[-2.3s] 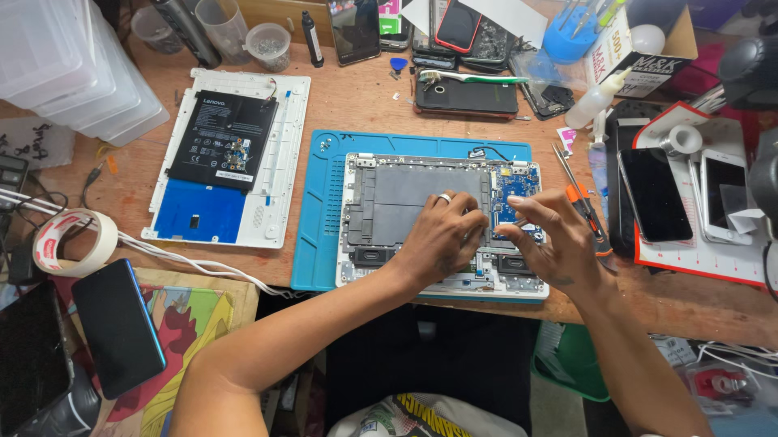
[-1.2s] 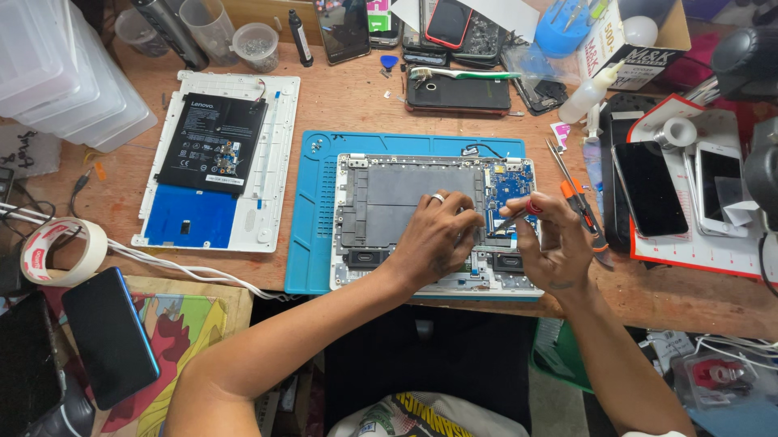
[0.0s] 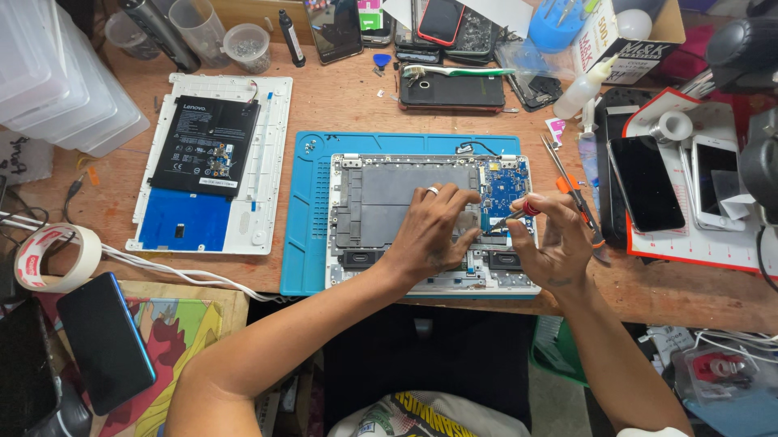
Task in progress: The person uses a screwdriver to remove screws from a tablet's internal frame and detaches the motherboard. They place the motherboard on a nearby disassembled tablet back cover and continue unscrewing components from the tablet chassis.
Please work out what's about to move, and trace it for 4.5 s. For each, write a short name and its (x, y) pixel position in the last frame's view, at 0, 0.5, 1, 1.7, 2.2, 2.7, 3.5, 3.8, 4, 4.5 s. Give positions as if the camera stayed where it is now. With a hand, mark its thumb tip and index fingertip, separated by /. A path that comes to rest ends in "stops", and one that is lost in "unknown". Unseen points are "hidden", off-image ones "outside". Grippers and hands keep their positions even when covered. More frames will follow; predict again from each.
silver precision screwdriver with red cap: (513, 217) (513, 218) (512, 216) (526, 209) (533, 206) (535, 205) (537, 203) (569, 192) (583, 188) (570, 205)
left hand: (477, 232)/(477, 199) (473, 224)/(471, 197) (472, 229)/(471, 201) (481, 236)/(478, 226) (480, 230)/(472, 227) (323, 165)/(322, 162) (335, 142)/(347, 134) (330, 140)/(348, 131) (330, 151)/(352, 139) (331, 141)/(348, 129)
right hand: (511, 224)/(533, 198) (508, 224)/(534, 199) (507, 223)/(531, 196) (521, 214)/(554, 185) (528, 213)/(570, 180) (528, 211)/(571, 183) (534, 206)/(573, 181) (567, 192)/(616, 168) (578, 189)/(626, 168) (563, 205)/(599, 180)

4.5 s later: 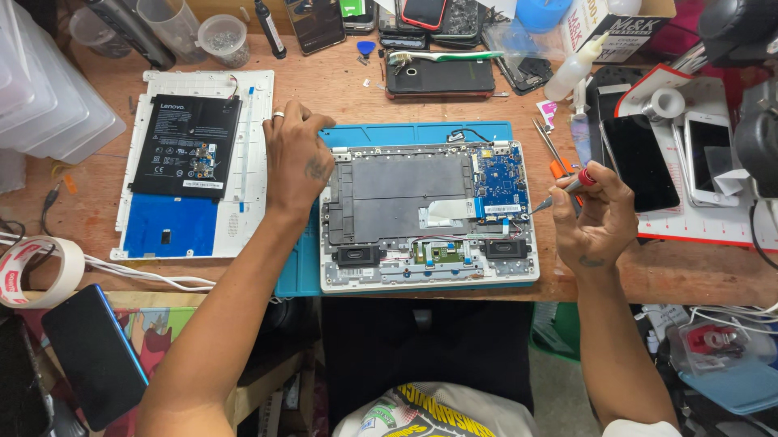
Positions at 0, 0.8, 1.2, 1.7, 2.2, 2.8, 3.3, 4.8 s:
silver precision screwdriver with red cap: (563, 193) (554, 206) (557, 204) (559, 208) (563, 203) (562, 203) (566, 200) (551, 203)
left hand: (315, 139)/(332, 125) (379, 177)/(395, 168) (390, 187)/(405, 178) (428, 220)/(442, 205) (431, 229)/(445, 212) (430, 227)/(444, 213) (431, 225)/(443, 214) (312, 137)/(316, 134)
right hand: (556, 192)/(592, 166) (542, 208)/(581, 185) (541, 213)/(581, 185) (549, 206)/(587, 188) (562, 207)/(592, 181) (551, 205)/(591, 179) (565, 200)/(598, 175) (558, 202)/(596, 185)

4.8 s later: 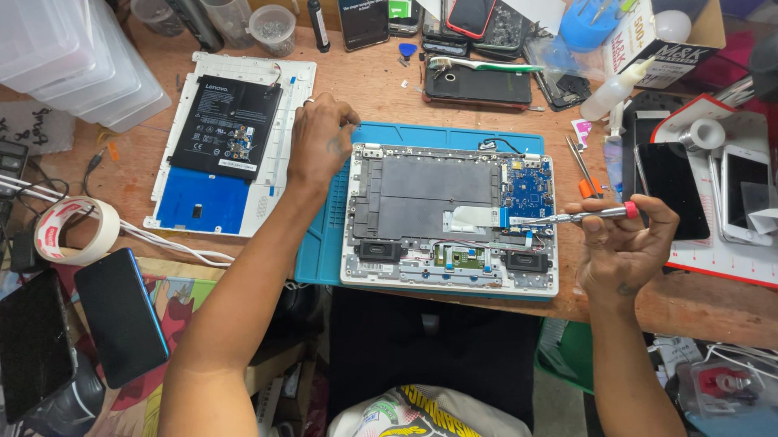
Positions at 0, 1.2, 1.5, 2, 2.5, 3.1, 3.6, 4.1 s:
silver precision screwdriver with red cap: (581, 217) (602, 152) (595, 166) (591, 168) (586, 175) stops
left hand: (350, 128)/(354, 126) (428, 169)/(427, 160) (425, 171)/(426, 161) stops
right hand: (589, 217)/(631, 204) (603, 148)/(634, 124) (596, 161)/(630, 136) (590, 165)/(624, 140) (574, 180)/(617, 157) (578, 172)/(600, 152) (583, 176)/(603, 152) (576, 174)/(602, 149)

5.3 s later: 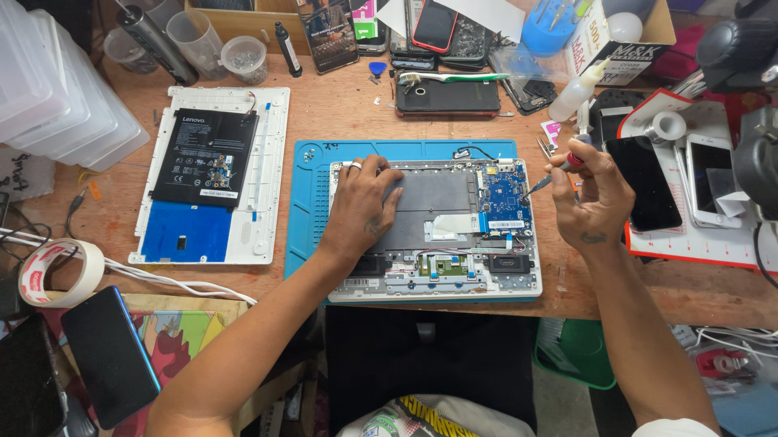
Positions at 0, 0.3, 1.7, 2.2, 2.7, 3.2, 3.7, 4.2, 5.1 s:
silver precision screwdriver with red cap: (553, 176) (552, 176) (514, 195) (528, 188) (538, 182) (539, 181) (570, 164) (562, 160) (535, 151)
left hand: (398, 191)/(398, 178) (399, 191)/(399, 179) (469, 234)/(461, 219) (438, 197)/(439, 200) (325, 147)/(328, 144) (330, 153)/(337, 147) (375, 167)/(378, 164) (391, 179)/(392, 174) (388, 184)/(389, 180)
right hand: (553, 172)/(569, 145) (551, 170)/(569, 143) (528, 194)/(557, 165) (536, 187)/(569, 159) (547, 181)/(581, 161) (550, 176)/(585, 158) (569, 162)/(603, 147) (557, 159)/(586, 138) (519, 154)/(540, 123)

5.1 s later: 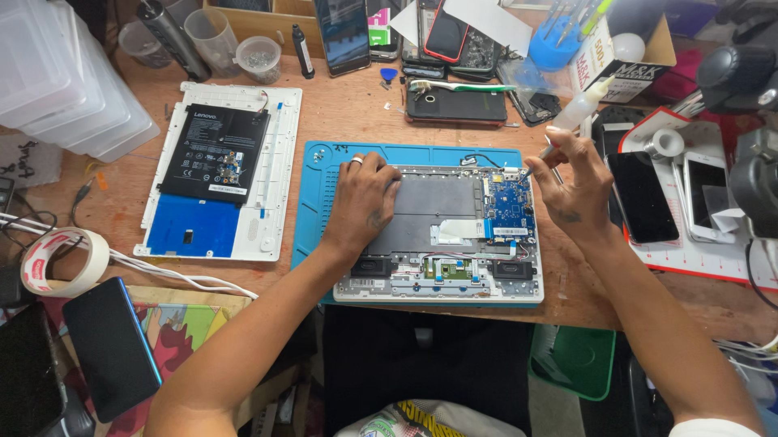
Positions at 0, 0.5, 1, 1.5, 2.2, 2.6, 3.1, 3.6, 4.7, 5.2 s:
left hand: (396, 184)/(397, 180) (396, 182)/(397, 177) (396, 182)/(397, 179) (395, 183)/(397, 177) (398, 182)/(397, 177) (402, 185)/(405, 174) (424, 206)/(425, 201) (423, 207)/(425, 200) (424, 207)/(425, 201) (442, 206)/(438, 194)
right hand: (527, 160)/(550, 131) (537, 161)/(552, 131) (547, 161)/(565, 133) (553, 167)/(568, 141) (545, 167)/(566, 143) (545, 166)/(570, 140) (544, 164)/(564, 141) (554, 161)/(573, 135) (557, 163)/(578, 137) (560, 161)/(587, 135)

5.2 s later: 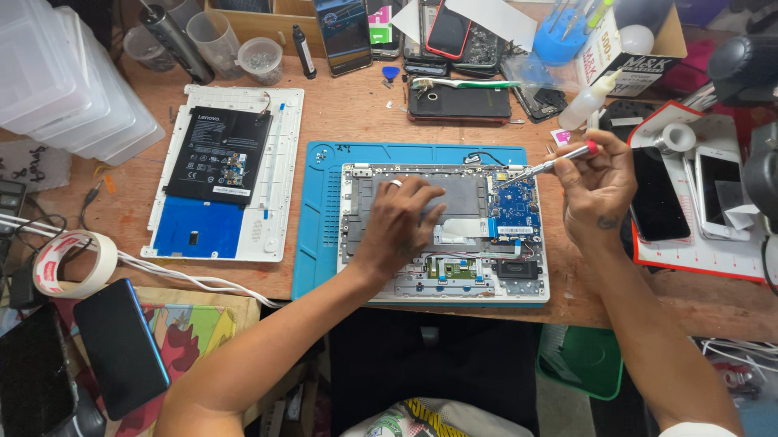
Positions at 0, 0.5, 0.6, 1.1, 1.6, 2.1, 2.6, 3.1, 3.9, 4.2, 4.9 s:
silver precision screwdriver with red cap: (551, 164) (514, 187) (515, 188) (533, 175) (543, 171) (559, 161) (529, 141) (516, 145) stops
left hand: (442, 207)/(439, 196) (465, 218)/(460, 211) (462, 216)/(459, 213) (366, 142)/(371, 139) (339, 153)/(349, 145) (353, 147)/(360, 140) (409, 189)/(410, 181) stops
right hand: (561, 160)/(589, 133) (531, 187)/(554, 161) (531, 185)/(553, 160) (546, 174)/(572, 151) (552, 170)/(581, 150) (566, 160)/(597, 144) (527, 140)/(542, 111) (515, 141)/(528, 114) (517, 142)/(531, 116) (506, 145)/(528, 122) (507, 153)/(522, 118)

